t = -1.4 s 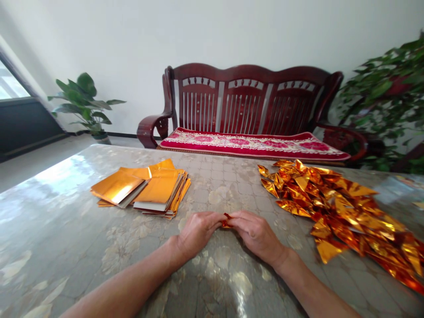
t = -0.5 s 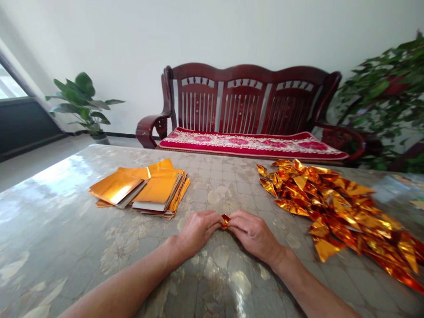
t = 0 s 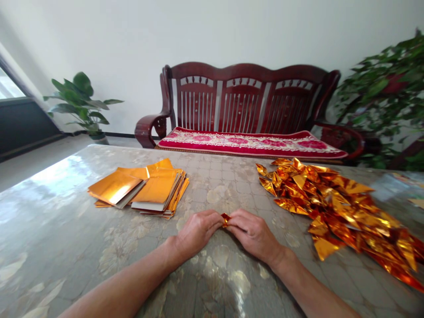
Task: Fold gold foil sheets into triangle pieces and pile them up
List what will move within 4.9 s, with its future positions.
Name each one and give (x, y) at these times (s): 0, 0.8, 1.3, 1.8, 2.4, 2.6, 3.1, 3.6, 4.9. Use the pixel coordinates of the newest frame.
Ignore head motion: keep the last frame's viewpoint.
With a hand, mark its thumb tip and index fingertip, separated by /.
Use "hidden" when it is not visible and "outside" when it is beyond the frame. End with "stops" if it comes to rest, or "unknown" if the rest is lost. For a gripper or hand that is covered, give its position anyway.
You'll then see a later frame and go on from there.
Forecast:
left hand: (224, 222)/(224, 229) (223, 225)/(223, 233) (224, 225)/(220, 232) (219, 221)/(223, 218) (219, 218)/(214, 225) (220, 220)/(216, 226) (216, 225)/(218, 230) (218, 221)/(219, 229) (215, 216)/(215, 219)
right hand: (229, 226)/(224, 227) (230, 224)/(226, 230) (228, 225)/(226, 233) (228, 223)/(226, 227) (229, 221)/(223, 220) (228, 222)/(223, 221) (228, 222)/(224, 228) (229, 221)/(220, 220) (230, 222)/(225, 221)

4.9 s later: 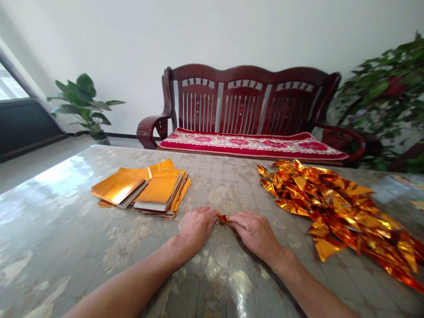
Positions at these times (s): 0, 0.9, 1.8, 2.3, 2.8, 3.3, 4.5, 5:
left hand: (217, 217)/(217, 220) (221, 222)/(220, 228) (216, 225)/(220, 228) (217, 209)/(222, 205) (227, 214)/(220, 211) (226, 211)/(219, 207) (231, 216)/(221, 210) (229, 216)/(218, 209)
right hand: (231, 222)/(226, 222) (230, 222)/(226, 227) (229, 222)/(227, 229) (238, 214)/(229, 213) (239, 212)/(226, 205) (234, 215)/(229, 212) (235, 213)/(232, 219) (236, 212)/(233, 218)

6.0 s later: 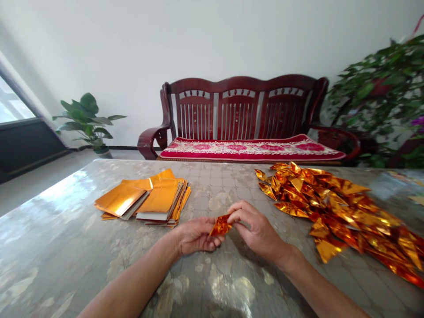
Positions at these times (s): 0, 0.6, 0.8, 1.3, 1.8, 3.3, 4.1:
folded gold foil piece: (221, 226) (226, 215) (226, 218) (225, 217) (225, 213) (236, 206) (312, 198)
left hand: (223, 229)/(223, 226) (216, 221)/(223, 212) (217, 221)/(222, 222) (214, 220)/(221, 220) (220, 219)/(217, 216) (208, 213)/(207, 198) (210, 216)/(216, 214)
right hand: (236, 221)/(230, 224) (238, 217)/(234, 220) (240, 222)/(231, 219) (244, 226)/(231, 216) (241, 222)/(234, 202) (252, 209)/(243, 208) (310, 190)/(306, 188)

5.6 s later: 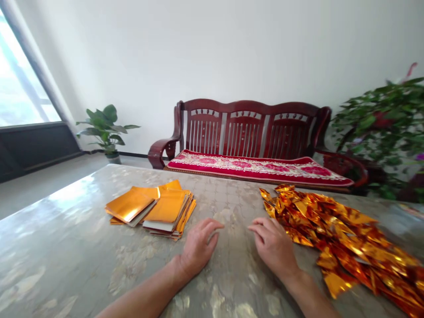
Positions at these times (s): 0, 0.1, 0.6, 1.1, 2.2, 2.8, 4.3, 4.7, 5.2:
gold foil sheet with white back: (166, 207) (166, 207) (171, 200) (171, 198) (229, 237) (229, 229) (230, 226) stops
left hand: (215, 232)/(223, 229) (211, 224)/(219, 222) (175, 211)/(172, 206) (171, 207)/(171, 210) (221, 246)/(225, 245) (212, 242)/(220, 222) (220, 235)/(212, 238) stops
right hand: (259, 229)/(249, 228) (254, 233)/(244, 232) (253, 235)/(243, 236) (253, 235)/(243, 237) (246, 231)/(243, 218) (245, 243)/(239, 246) (241, 239)/(237, 237) (242, 239)/(235, 235) (242, 238)/(239, 239)

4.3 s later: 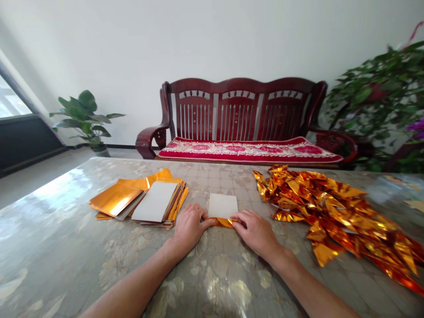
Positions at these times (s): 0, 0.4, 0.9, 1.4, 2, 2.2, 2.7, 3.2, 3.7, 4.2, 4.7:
left hand: (213, 219)/(205, 223) (214, 218)/(204, 224) (215, 219)/(206, 225) (214, 219)/(206, 225) (215, 219)/(205, 223) (216, 220)/(205, 223) (215, 222)/(204, 224) (213, 221)/(209, 220) (220, 231)/(231, 228) (222, 238)/(228, 231) (212, 238)/(220, 226)
right hand: (234, 221)/(231, 220) (235, 222)/(229, 218) (236, 221)/(233, 222) (237, 220)/(239, 225) (238, 221)/(239, 224) (238, 221)/(239, 224) (238, 221)/(239, 224) (238, 221)/(239, 223) (238, 220)/(236, 214) (232, 228)/(225, 226) (239, 229)/(230, 225)

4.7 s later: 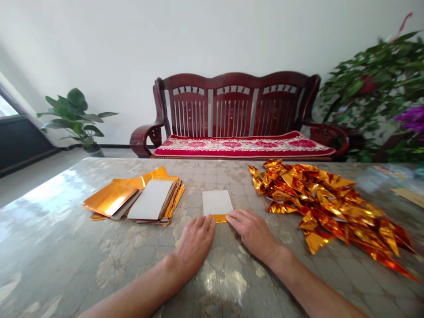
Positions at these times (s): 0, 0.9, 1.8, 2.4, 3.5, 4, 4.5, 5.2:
gold foil sheet with white back: (217, 206) (215, 206) (227, 213) (214, 206) stops
left hand: (209, 233)/(216, 221) (211, 232)/(216, 227) (218, 229)/(226, 213) (209, 215)/(211, 218) (208, 213)/(210, 213) (208, 213)/(207, 211) (209, 214)/(208, 211) (210, 214)/(208, 214)
right hand: (235, 223)/(226, 219) (235, 215)/(236, 213) (236, 212)/(232, 205) (228, 218)/(226, 216) (232, 213)/(227, 213) stops

